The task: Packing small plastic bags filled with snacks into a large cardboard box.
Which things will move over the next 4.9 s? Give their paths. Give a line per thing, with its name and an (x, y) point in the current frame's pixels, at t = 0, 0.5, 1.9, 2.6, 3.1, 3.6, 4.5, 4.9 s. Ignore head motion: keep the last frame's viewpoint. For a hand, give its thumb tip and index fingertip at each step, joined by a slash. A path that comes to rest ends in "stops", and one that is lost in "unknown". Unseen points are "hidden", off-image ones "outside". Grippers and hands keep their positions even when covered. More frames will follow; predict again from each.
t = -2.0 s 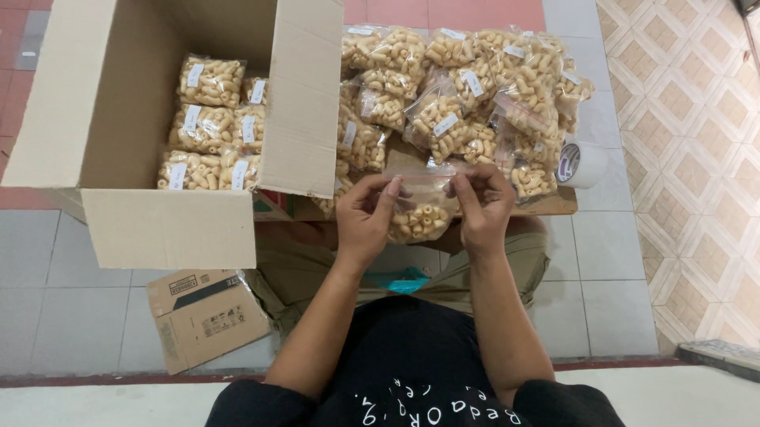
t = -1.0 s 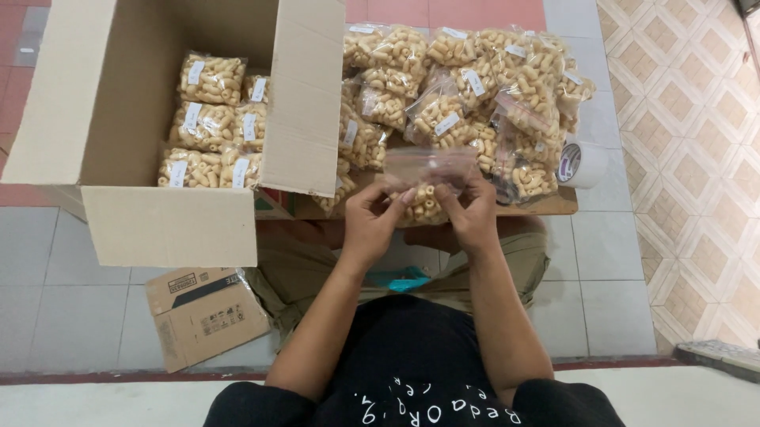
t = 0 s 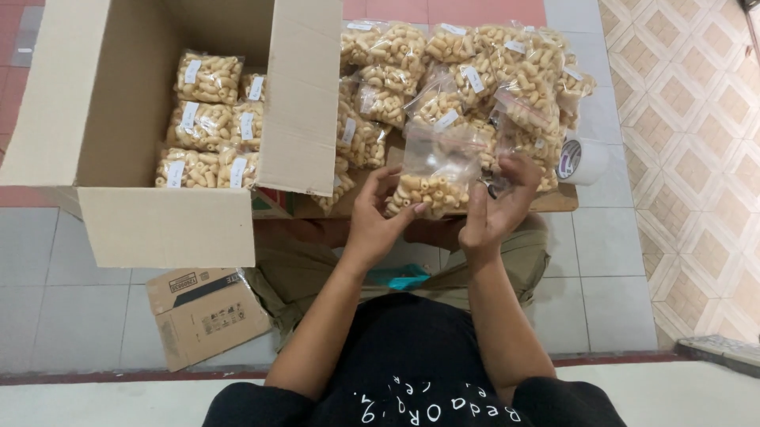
clear zip bag of tube snacks: (435, 184) (418, 194) (422, 180) (421, 179) (419, 173) (424, 174) (420, 174) (418, 175)
left hand: (423, 208)/(398, 169) (417, 210)/(386, 156) (419, 203)/(404, 179) (422, 203)/(397, 155) (420, 185)/(412, 165) (426, 191)/(412, 160) (420, 191)/(404, 180) (426, 195)/(402, 178)
right hand: (476, 186)/(505, 162) (435, 186)/(428, 173) (423, 195)/(435, 161) (419, 197)/(432, 170) (421, 178)/(429, 184) (435, 173)/(435, 179) (445, 177)/(441, 172) (443, 175)/(442, 174)

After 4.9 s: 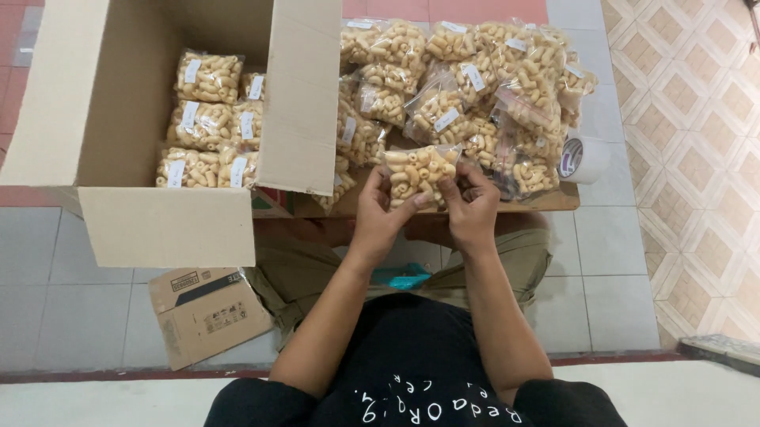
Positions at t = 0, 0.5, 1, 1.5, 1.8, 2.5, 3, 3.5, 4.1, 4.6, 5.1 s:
left hand: (427, 194)/(403, 177) (422, 188)/(401, 176) (425, 191)/(416, 166) (415, 187)/(406, 158) (428, 198)/(412, 163) (412, 189)/(405, 165) (410, 183)/(408, 166) (415, 180)/(395, 154) (421, 174)/(413, 166) (430, 190)/(414, 154) (424, 189)/(407, 155)
right hand: (444, 174)/(443, 173) (434, 180)/(433, 174) (451, 171)/(442, 166) (427, 186)/(435, 172) (435, 178)/(443, 175) (433, 179)/(443, 167) (421, 190)/(438, 164) (420, 188)/(434, 170) (427, 185)/(432, 171) (437, 174)/(440, 163) (427, 184)/(437, 160)

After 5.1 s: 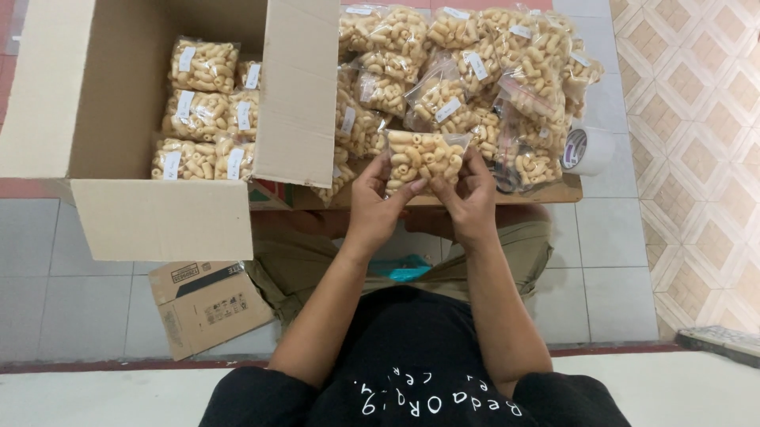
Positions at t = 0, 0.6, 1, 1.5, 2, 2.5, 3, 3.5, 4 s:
left hand: (425, 181)/(408, 146) (420, 174)/(409, 150) (421, 179)/(407, 147) (412, 174)/(401, 149) (406, 172)/(397, 147) (407, 175)/(397, 147) (406, 174)/(396, 146) (417, 179)/(409, 155) (415, 179)/(407, 155)
right hand: (429, 177)/(439, 152) (436, 170)/(444, 156) (435, 170)/(454, 145) (427, 175)/(439, 153) (431, 172)/(442, 152) (430, 172)/(438, 150) (438, 172)/(441, 159) (430, 172)/(438, 167) (433, 170)/(441, 168)

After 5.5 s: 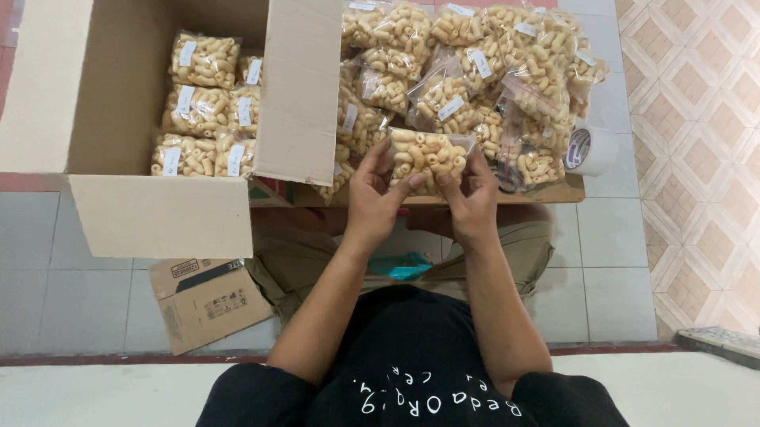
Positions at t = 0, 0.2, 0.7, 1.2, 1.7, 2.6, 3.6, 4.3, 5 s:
clear zip bag of tube snacks: (429, 159) (430, 161) (431, 163) (424, 158) (427, 149) (398, 105) outside (266, 64) (265, 68)
left hand: (416, 177)/(396, 143) (427, 175)/(411, 150) (432, 179)/(409, 162) (421, 168)/(403, 145) (415, 171)/(392, 130) (383, 145)/(359, 102) (210, 115)/(183, 79) (228, 131)/(229, 112) (221, 127)/(225, 111)
right hand: (438, 170)/(443, 146) (442, 167)/(445, 147) (436, 164)/(442, 151) (433, 165)/(441, 145) (445, 157)/(452, 126) (409, 94)/(413, 75) outside (254, 40)/(252, 32) (245, 60)/(241, 69)

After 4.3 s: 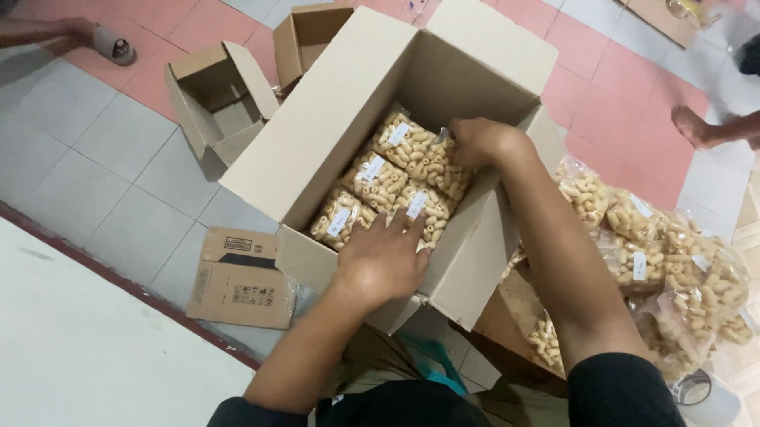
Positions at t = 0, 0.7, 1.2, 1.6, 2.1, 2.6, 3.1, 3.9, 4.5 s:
left hand: (426, 253)/(421, 220) (424, 249)/(419, 219) (426, 248)/(419, 217) (429, 246)/(420, 216) (430, 247)/(417, 214) (431, 247)/(418, 211) (437, 251)/(429, 204) (609, 376)/(619, 328) (587, 356)/(569, 312)
right hand: (459, 153)/(455, 139) (444, 167)/(433, 168) (435, 162)/(435, 161) (433, 160)/(435, 159) (434, 166)/(437, 165) (432, 160)/(435, 161) (457, 197)/(449, 201) (636, 337)/(630, 339) (618, 337)/(631, 320)

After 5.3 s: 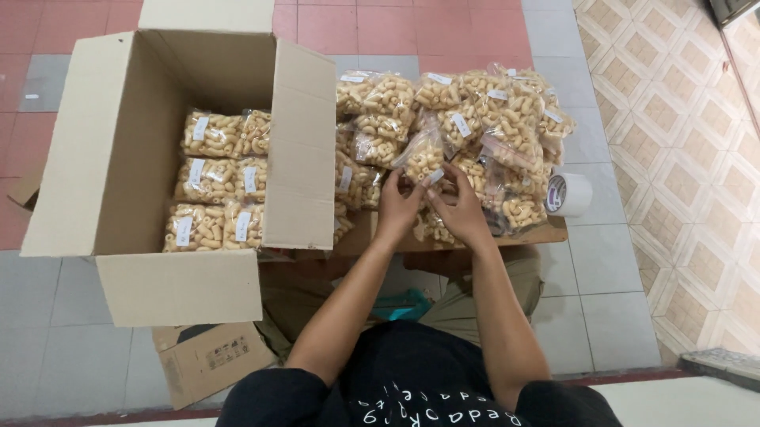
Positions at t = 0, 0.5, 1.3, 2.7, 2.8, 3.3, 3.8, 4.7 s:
clear zip bag of tube snacks with white label: (423, 159) (428, 187) (412, 227) (420, 249) stops
left hand: (430, 182)/(405, 169) (421, 195)/(411, 192) (416, 224)/(412, 229) (428, 245)/(421, 235) (421, 245)/(418, 237) (415, 241)/(416, 236) (421, 251)/(411, 222) (427, 269)/(415, 231)
right hand: (427, 190)/(444, 164) (436, 193)/(446, 171) (422, 225)/(424, 229) (431, 235)/(431, 243) (440, 233)/(440, 238) (431, 234)/(433, 234) (436, 232)/(437, 233) (439, 228)/(441, 232)

